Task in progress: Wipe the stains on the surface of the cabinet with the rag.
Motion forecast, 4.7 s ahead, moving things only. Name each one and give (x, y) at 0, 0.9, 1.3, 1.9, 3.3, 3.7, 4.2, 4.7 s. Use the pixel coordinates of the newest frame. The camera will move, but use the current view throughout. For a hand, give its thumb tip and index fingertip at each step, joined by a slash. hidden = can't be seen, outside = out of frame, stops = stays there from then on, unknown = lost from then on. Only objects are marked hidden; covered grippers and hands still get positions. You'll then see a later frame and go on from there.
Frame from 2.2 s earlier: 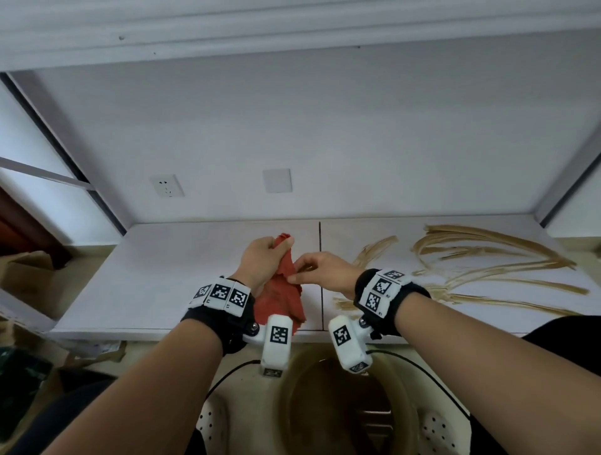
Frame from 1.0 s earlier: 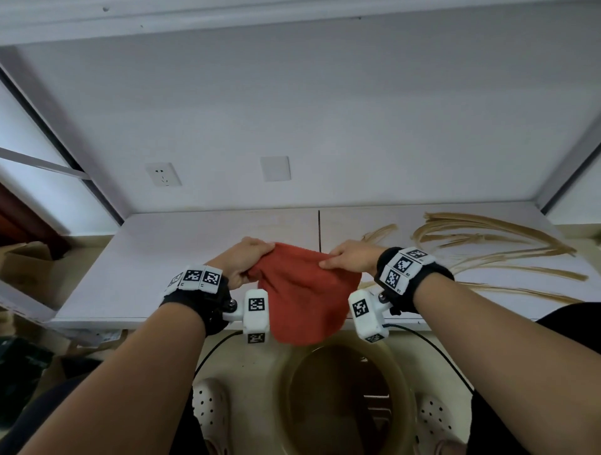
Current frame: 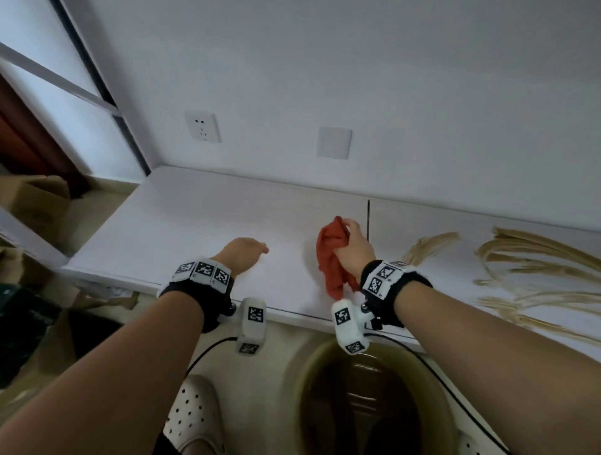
red rag: (332, 253) (319, 198) (317, 192) (253, 236) (527, 310) (486, 317) (443, 321) (401, 315)
left hand: (264, 245)/(265, 250) (222, 233)/(235, 225) (213, 237)/(225, 231) (202, 245)/(212, 234) (422, 254)/(441, 235) (378, 262)/(399, 246) (349, 299)/(359, 291) (352, 306)/(355, 300)
right hand: (338, 244)/(339, 221) (312, 214)/(293, 200) (303, 202)/(298, 189) (255, 261)/(227, 248) (555, 311)/(513, 289) (502, 308)/(475, 293) (458, 322)/(443, 309) (398, 339)/(369, 309)

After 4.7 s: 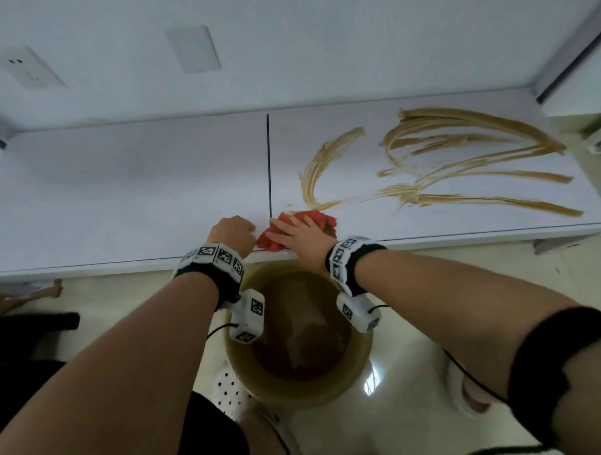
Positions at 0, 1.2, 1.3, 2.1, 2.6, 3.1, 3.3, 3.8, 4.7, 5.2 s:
red rag: (298, 227) (306, 197) (288, 209) (306, 203) (310, 165) (291, 186) (290, 171) (317, 183) (322, 132) (351, 130)
left hand: (244, 233)/(254, 226) (240, 229)/(255, 223) (240, 227)/(254, 226) (247, 217)/(242, 227) (232, 206)/(245, 199) (238, 212)/(249, 210) (238, 212)/(248, 209) (238, 211)/(248, 209) (239, 207)/(247, 206) (238, 204)/(248, 203)
right hand: (298, 251)/(267, 231) (300, 217)/(277, 196) (287, 228)/(258, 213) (307, 222)/(280, 208) (320, 188)/(284, 165) (291, 210)/(263, 197) (293, 193)/(266, 180) (316, 200)/(288, 183) (332, 156)/(298, 134) (350, 150)/(326, 126)

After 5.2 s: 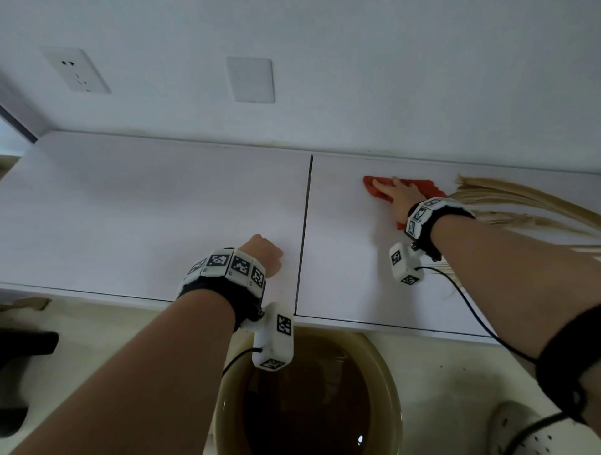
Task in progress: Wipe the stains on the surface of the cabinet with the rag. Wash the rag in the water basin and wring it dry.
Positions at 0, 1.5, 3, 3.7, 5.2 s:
red rag: (404, 190) (321, 413) (309, 398) (323, 404) (311, 390)
left hand: (266, 255)/(275, 253) (274, 390)/(293, 380) (280, 390)/(280, 380) (319, 414)/(326, 391) (301, 406)/(318, 392)
right hand: (399, 213)/(375, 180) (343, 400)/(331, 387) (339, 395)/(333, 399) (323, 376)/(313, 395) (320, 357)/(306, 385)

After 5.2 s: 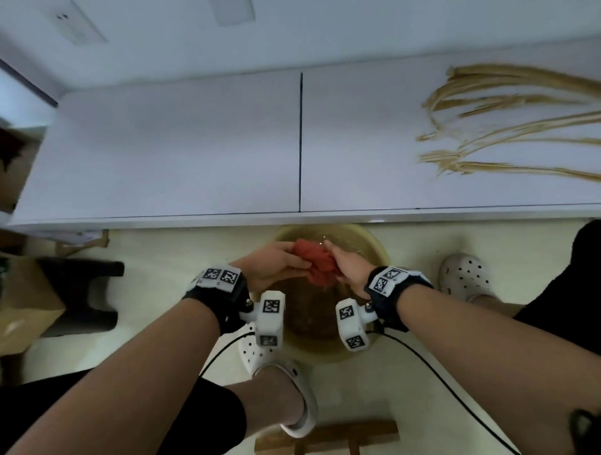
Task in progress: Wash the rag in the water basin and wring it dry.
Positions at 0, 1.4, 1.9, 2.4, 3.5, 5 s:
red rag: (316, 261) (320, 274) (319, 259) (314, 249) (316, 244) (303, 239)
left hand: (308, 268)/(320, 257) (314, 267)/(327, 234) (319, 259)/(319, 236) (312, 257)/(313, 258) (313, 250)/(318, 233) (297, 228)/(289, 237)
right hand: (321, 236)/(316, 265) (316, 273)/(308, 275) (321, 275)/(313, 272) (318, 263)/(313, 265) (319, 255)/(315, 259) (326, 244)/(321, 232)

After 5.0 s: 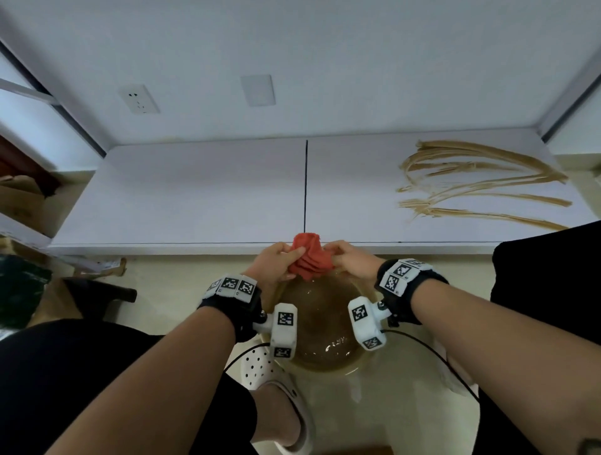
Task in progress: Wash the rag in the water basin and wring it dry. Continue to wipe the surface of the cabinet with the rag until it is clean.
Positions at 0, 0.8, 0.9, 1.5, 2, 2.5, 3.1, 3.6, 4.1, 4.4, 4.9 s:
red rag: (309, 257) (317, 254) (321, 257) (306, 263) (322, 273) (316, 259) (331, 235) (435, 214) (407, 216) (404, 226) (420, 220)
left hand: (305, 248)/(298, 255) (298, 228)/(293, 234) (319, 238)/(313, 242) (275, 210)/(284, 232) (272, 226)/(280, 222) (274, 245)/(285, 225) (318, 214)/(325, 219) (337, 204)/(352, 205) (342, 207)/(353, 209) (346, 212)/(357, 213) (354, 216)/(353, 224)
right hand: (327, 260)/(323, 253) (328, 223)/(325, 232) (326, 219)/(324, 233) (343, 226)/(335, 233) (377, 224)/(369, 250) (367, 231)/(362, 223) (339, 200)/(331, 225) (444, 197)/(450, 194) (404, 230)/(400, 211) (388, 248)/(382, 223) (421, 230)/(409, 213)

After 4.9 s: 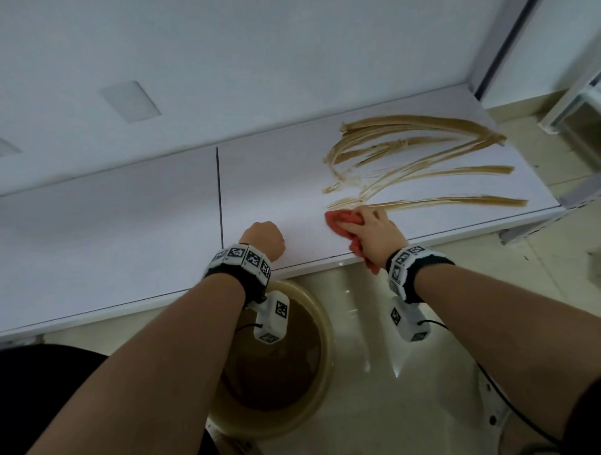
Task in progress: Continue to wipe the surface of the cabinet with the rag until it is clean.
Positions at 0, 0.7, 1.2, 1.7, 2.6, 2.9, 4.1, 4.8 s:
red rag: (349, 228) (324, 231) (357, 204) (344, 217) (345, 197) (313, 187) (372, 205) (421, 205)
left hand: (274, 239)/(277, 246) (278, 237)/(271, 246) (272, 239)/(274, 250) (275, 237)/(272, 250) (248, 232)/(244, 242) (251, 230)/(245, 242) (250, 229)/(250, 237) (313, 223)/(326, 212)
right hand: (352, 240)/(337, 221) (336, 244)/(312, 231) (337, 221)/(334, 201) (357, 238)/(327, 219) (347, 218)/(322, 200) (309, 211)/(289, 189) (371, 229)/(345, 208) (409, 230)/(394, 199)

